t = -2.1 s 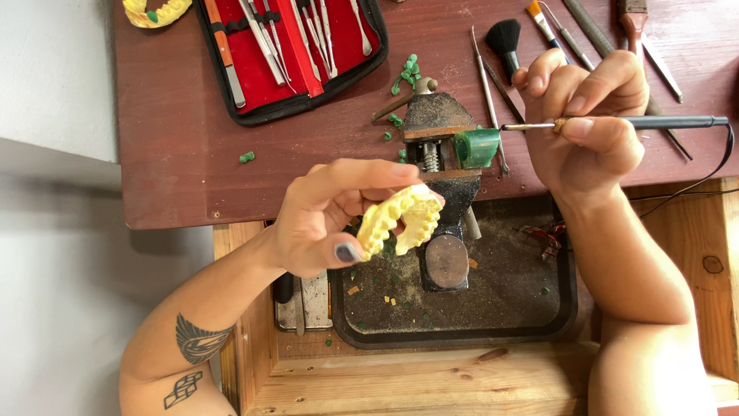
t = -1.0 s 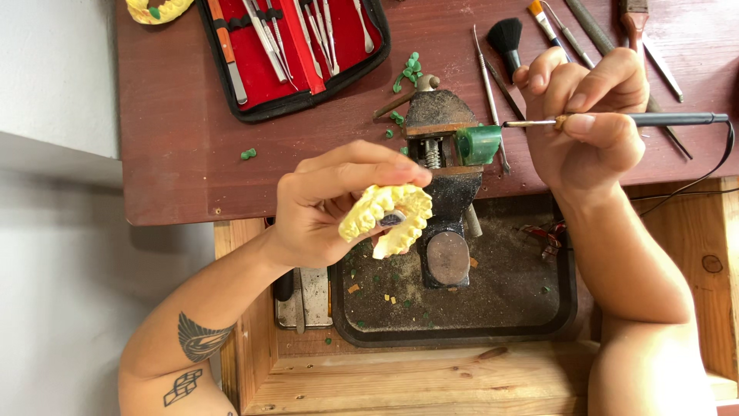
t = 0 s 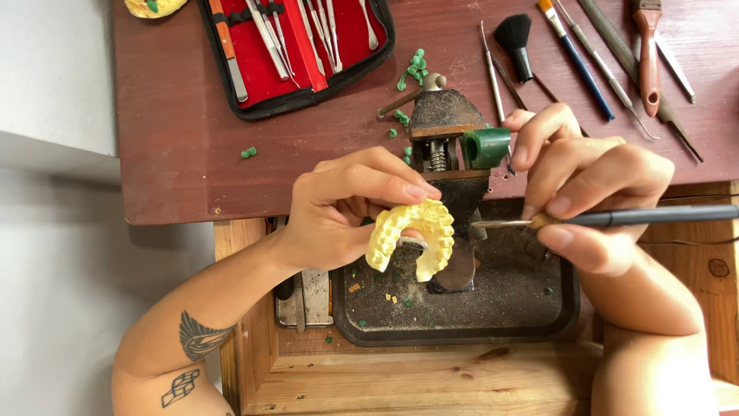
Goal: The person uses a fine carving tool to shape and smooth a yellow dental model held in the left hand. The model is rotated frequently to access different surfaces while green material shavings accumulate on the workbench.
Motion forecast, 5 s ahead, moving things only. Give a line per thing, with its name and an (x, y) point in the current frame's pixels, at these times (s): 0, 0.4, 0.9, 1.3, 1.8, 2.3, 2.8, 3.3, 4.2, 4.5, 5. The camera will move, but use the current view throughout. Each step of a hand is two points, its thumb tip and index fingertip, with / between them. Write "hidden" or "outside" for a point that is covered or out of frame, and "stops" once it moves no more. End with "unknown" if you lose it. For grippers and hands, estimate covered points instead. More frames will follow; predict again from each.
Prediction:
electric wax carving pen: (606, 218) (590, 223) (576, 228) (575, 227) (576, 228) (576, 227) (577, 227) (579, 224) stops
left hand: (414, 238)/(415, 199) (408, 227)/(413, 166) (409, 224)/(409, 178) (406, 224)/(409, 177) (398, 221)/(409, 177) (398, 221)/(409, 177) (398, 223)/(409, 178) (395, 224)/(406, 178) (405, 225)/(406, 178) (398, 226)/(407, 178) (395, 226)/(408, 181)
right hand: (547, 232)/(564, 212) (538, 236)/(552, 216) (527, 242)/(544, 223) (524, 241)/(541, 222) (520, 242)/(537, 223) (525, 245)/(541, 222) (525, 243)/(541, 220) (528, 240)/(545, 217) (527, 239)/(542, 215) (527, 235)/(543, 215) (532, 234)/(541, 213)

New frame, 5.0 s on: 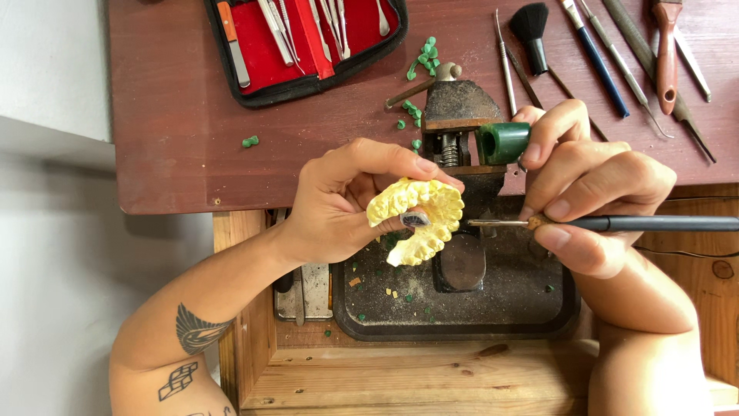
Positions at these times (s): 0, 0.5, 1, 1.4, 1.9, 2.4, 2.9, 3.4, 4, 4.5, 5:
yellow dental model: (428, 213) (421, 203) (423, 210) (423, 219) (427, 234) (437, 239) stops
electric wax carving pen: (605, 223) (656, 135) (655, 128) stops
left hand: (408, 222)/(424, 175) (404, 216)/(421, 151) (406, 208)/(423, 166) (409, 220)/(419, 180) (425, 238)/(418, 210) (416, 250)/(420, 226) stops
right hand: (552, 235)/(562, 213) (618, 142)/(636, 115) (610, 137)/(626, 112) (609, 136)/(625, 111) (610, 134)/(627, 109) stops

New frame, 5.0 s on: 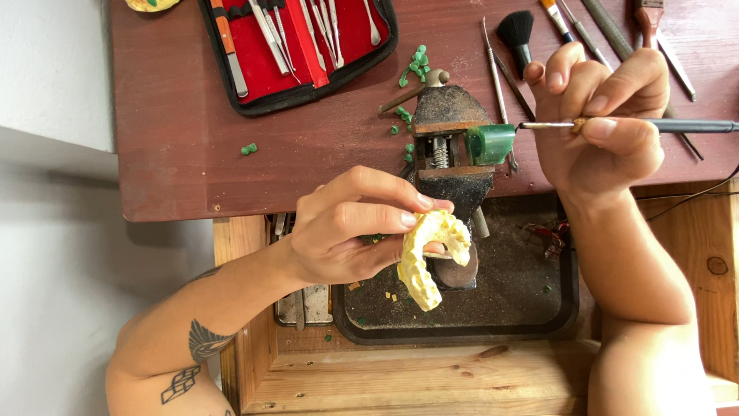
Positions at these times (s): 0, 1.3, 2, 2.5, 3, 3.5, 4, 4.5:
yellow dental model: (427, 236) (408, 216) (399, 209) stops
electric wax carving pen: (636, 126) (590, 226) (579, 235) (581, 231) stops
left hand: (409, 246)/(409, 222) (410, 229)/(418, 192) (404, 224)/(414, 186) (405, 224)/(414, 186) (402, 223)/(414, 188) (400, 223)/(416, 189) (397, 221)/(415, 191) (394, 223)/(414, 194)
right hand: (592, 130)/(604, 111) (547, 236)/(565, 214) (534, 244)/(555, 224) (535, 241)/(559, 219) stops

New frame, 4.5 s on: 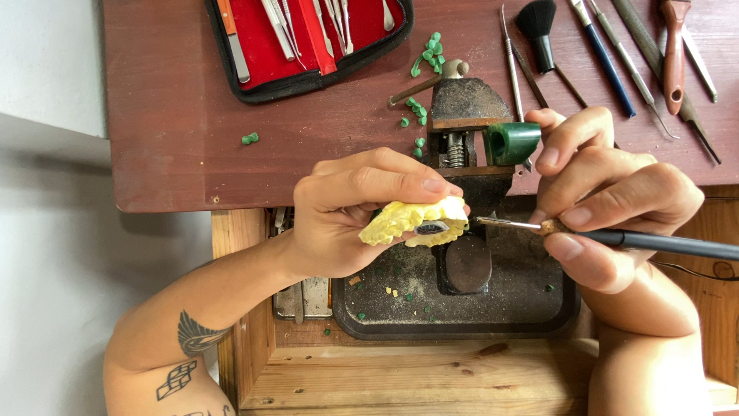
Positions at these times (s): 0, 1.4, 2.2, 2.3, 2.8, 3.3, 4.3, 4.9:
yellow dental model: (415, 216) (416, 219) (415, 215) (415, 215) (425, 223) (431, 230) (438, 233) (437, 233)
electric wax carving pen: (610, 237) (610, 235) (618, 234) (617, 237) (635, 220) (661, 127) stops
left hand: (411, 228)/(434, 196) (413, 226)/(435, 198) (416, 233)/(432, 188) (423, 238)/(429, 194) (433, 241)/(429, 189) (431, 253)/(424, 194) (447, 256)/(429, 208) (448, 256)/(431, 208)
right hand: (562, 246)/(585, 221) (562, 240)/(585, 219) (568, 242)/(597, 218) (565, 244)/(588, 223) (589, 225)/(613, 200) (626, 135)/(639, 112) (621, 136)/(635, 108) (618, 136)/(637, 108)

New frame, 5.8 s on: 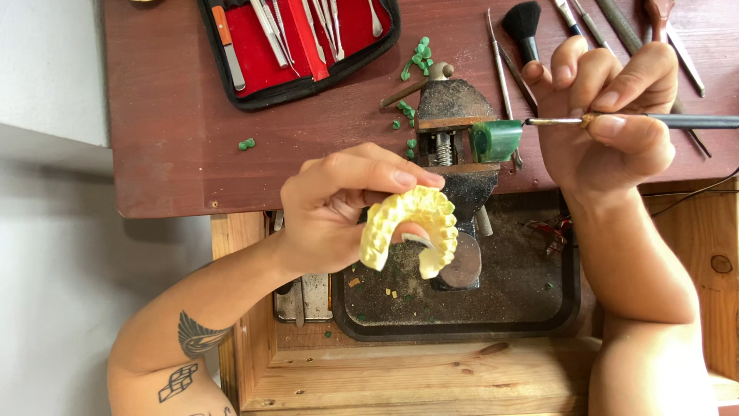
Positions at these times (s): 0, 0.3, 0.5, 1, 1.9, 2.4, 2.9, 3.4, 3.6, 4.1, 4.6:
yellow dental model: (412, 211) (411, 205) (411, 203) (412, 196) (413, 193) (410, 196) (421, 220) stops
electric wax carving pen: (641, 121) (641, 121) (641, 121) (643, 122) (598, 217) (586, 222) stops
left hand: (415, 238)/(406, 183) (414, 228)/(414, 173) (408, 221)/(414, 165) (406, 211)/(417, 144) (406, 203)/(411, 149) (410, 214)/(406, 158) (429, 246)/(391, 208) (428, 243)/(393, 216) (429, 241)/(391, 214) (427, 245)/(392, 212) (433, 243)/(392, 212)
right hand: (599, 128)/(613, 105) (599, 130)/(615, 105) (600, 130)/(614, 106) (601, 131)/(616, 105) (546, 223)/(570, 203) (530, 222)/(559, 208) (544, 224)/(568, 207) (536, 222)/(561, 210) stops

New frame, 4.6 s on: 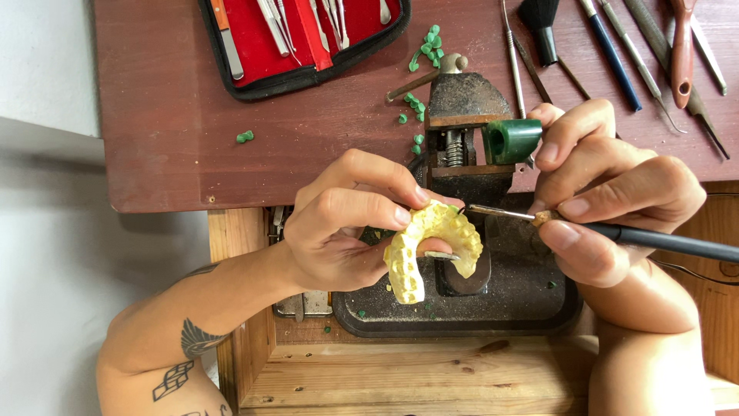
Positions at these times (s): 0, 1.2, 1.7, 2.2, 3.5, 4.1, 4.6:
yellow dental model: (430, 229) (416, 209) (415, 209) (415, 210) (413, 211) (407, 215) (409, 215)
left hand: (444, 251)/(403, 220) (417, 235)/(401, 177) (417, 233)/(401, 176) (418, 231)/(405, 183) (424, 231)/(410, 186) (408, 228)/(419, 196) (410, 226)/(420, 199)

